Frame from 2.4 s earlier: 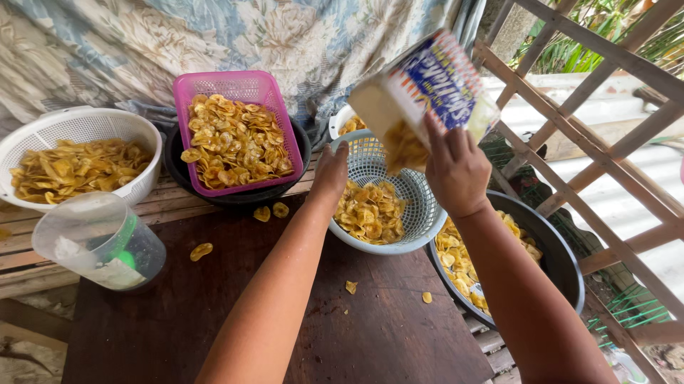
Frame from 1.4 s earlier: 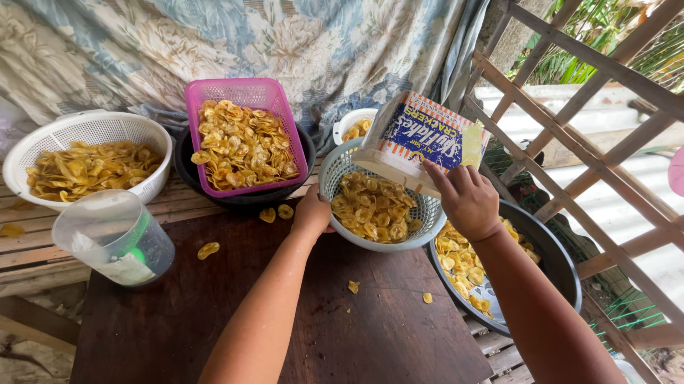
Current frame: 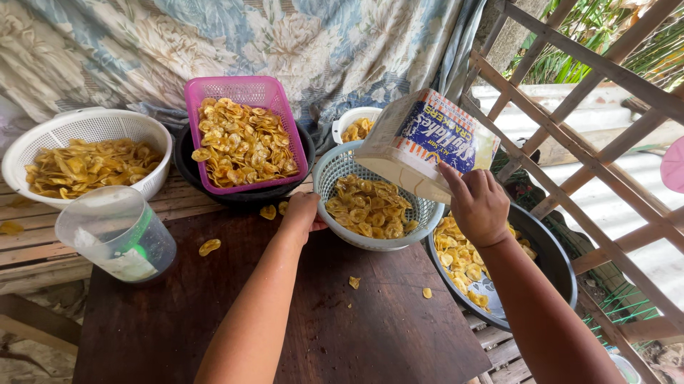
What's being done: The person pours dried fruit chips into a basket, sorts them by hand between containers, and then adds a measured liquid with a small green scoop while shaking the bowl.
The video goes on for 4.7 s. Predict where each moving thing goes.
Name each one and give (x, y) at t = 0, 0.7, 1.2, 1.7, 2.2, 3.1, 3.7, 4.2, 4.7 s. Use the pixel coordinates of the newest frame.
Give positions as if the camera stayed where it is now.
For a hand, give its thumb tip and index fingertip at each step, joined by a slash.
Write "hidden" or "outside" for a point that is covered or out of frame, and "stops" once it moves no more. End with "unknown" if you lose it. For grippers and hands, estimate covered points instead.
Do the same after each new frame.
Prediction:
white square cracker tub: (425, 144) (422, 135) (249, 254) (251, 272) (257, 267) (263, 263) (263, 263) (262, 265) (269, 264)
handful of banana chips: hidden hidden hidden hidden hidden hidden (466, 260) (495, 224) (280, 215)
left hand: (318, 195)/(326, 200) (307, 171)/(316, 180) (187, 281)/(176, 259) (201, 294)/(191, 279) (207, 286)/(199, 272) (211, 282)/(202, 269) (212, 281)/(204, 270) (213, 281)/(206, 269) (215, 275)/(205, 263)
right hand: (457, 183)/(442, 164) (473, 171)/(485, 135) (376, 213)/(368, 189) (430, 229)/(438, 212) (470, 252)/(493, 243) (455, 276)/(461, 260) (470, 261)/(470, 252) (496, 223)/(497, 214) (285, 214)/(291, 184)

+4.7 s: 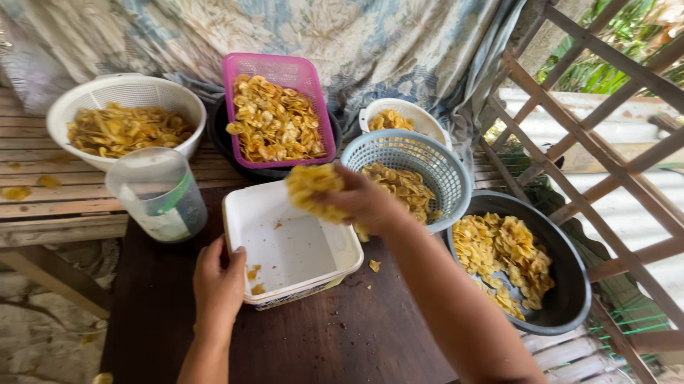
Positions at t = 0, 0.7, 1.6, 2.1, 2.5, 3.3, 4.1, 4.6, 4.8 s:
clear plastic pitcher: (157, 195) (157, 195) (157, 195) (157, 195) (157, 195) (157, 195) (157, 195) (171, 200) (185, 203)
small green scoop: (176, 203) (176, 203) (176, 203) (176, 203) (176, 203) (176, 203) (176, 203) (176, 203) (185, 218)
handful of banana chips: (317, 192) (284, 247) (284, 247) (284, 247) (284, 247) (284, 247) hidden hidden hidden
handful of banana chips: hidden hidden hidden (463, 245) (465, 250) (535, 233) (289, 229) hidden hidden
left hand: (240, 247)/(230, 235) (230, 257)/(223, 244) (234, 253)/(226, 241) (232, 252)/(224, 240) (233, 252)/(225, 239) (242, 244)/(235, 233) (97, 171)/(61, 157) (134, 184)/(129, 187) (157, 194)/(153, 202)
right hand: (317, 194)/(321, 166) (480, 198)/(479, 190) (455, 269)/(460, 246) (455, 262)/(458, 246) (461, 271)/(469, 251) (532, 227)/(534, 215) (286, 218)/(290, 216) (194, 186)/(183, 174) (202, 215)/(202, 212)

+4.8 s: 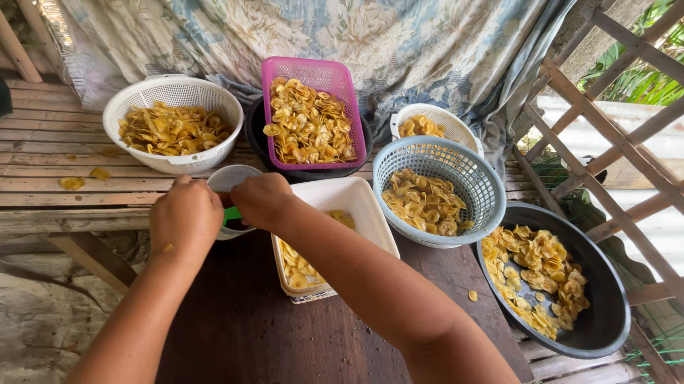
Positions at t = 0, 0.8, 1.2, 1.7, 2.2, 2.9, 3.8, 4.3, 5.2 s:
small green scoop: (231, 214) (236, 207) (262, 199) (345, 223) (291, 178) (237, 219) (339, 212) (303, 183) (261, 194)
right hand: (246, 213)/(246, 209) (245, 201)/(244, 199) (306, 193)/(305, 199) (381, 232)/(375, 223) (338, 178)/(333, 173) (240, 208)/(238, 207) (378, 210)/(372, 210) (348, 184)/(340, 176) (307, 179)/(301, 177)

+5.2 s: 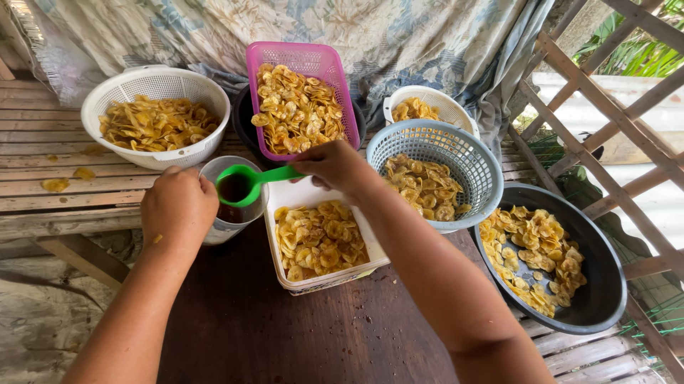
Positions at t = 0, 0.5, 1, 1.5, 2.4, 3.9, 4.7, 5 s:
white square cracker tub: (326, 230) (326, 230) (326, 230) (320, 226) (308, 195) (312, 205) (307, 202) (306, 194)
clear plastic pitcher: (228, 198) (223, 195) (211, 197) (179, 185) stops
small green scoop: (249, 183) (350, 203) (210, 181) stops
left hand: (203, 180)/(198, 185) (189, 174)/(183, 181) (168, 180)/(168, 186) (179, 173)/(152, 168) (251, 200)/(255, 195) (250, 224)/(250, 209) (246, 229)/(246, 213) (243, 229)/(242, 214)
right hand: (297, 166)/(291, 165) (366, 211)/(357, 200) (250, 163)/(243, 146) (369, 222)/(382, 202) (368, 205)/(373, 175) (372, 218)/(374, 184) stops

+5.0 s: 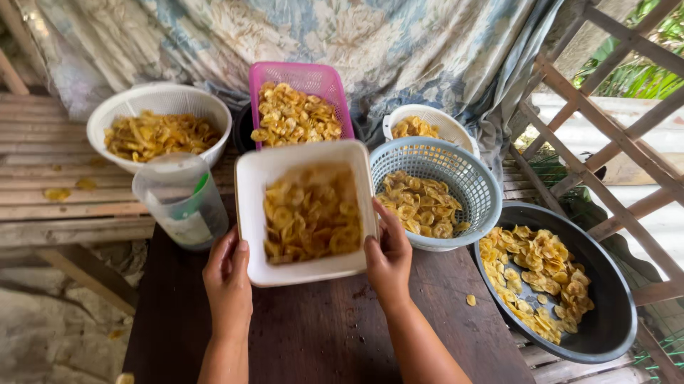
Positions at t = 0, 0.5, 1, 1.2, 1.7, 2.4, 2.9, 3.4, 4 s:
white square cracker tub: (307, 212) (306, 212) (312, 213) (309, 227) (311, 225) (310, 212) (313, 209) (313, 206) (313, 214)

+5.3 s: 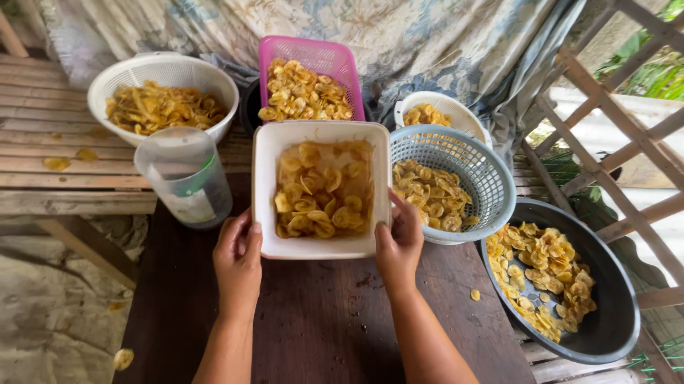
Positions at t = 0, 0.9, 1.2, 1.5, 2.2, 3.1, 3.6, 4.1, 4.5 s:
white square cracker tub: (321, 190) (312, 209) (315, 208) (319, 204) (318, 198) (316, 211) (315, 207) (318, 197) (315, 204)

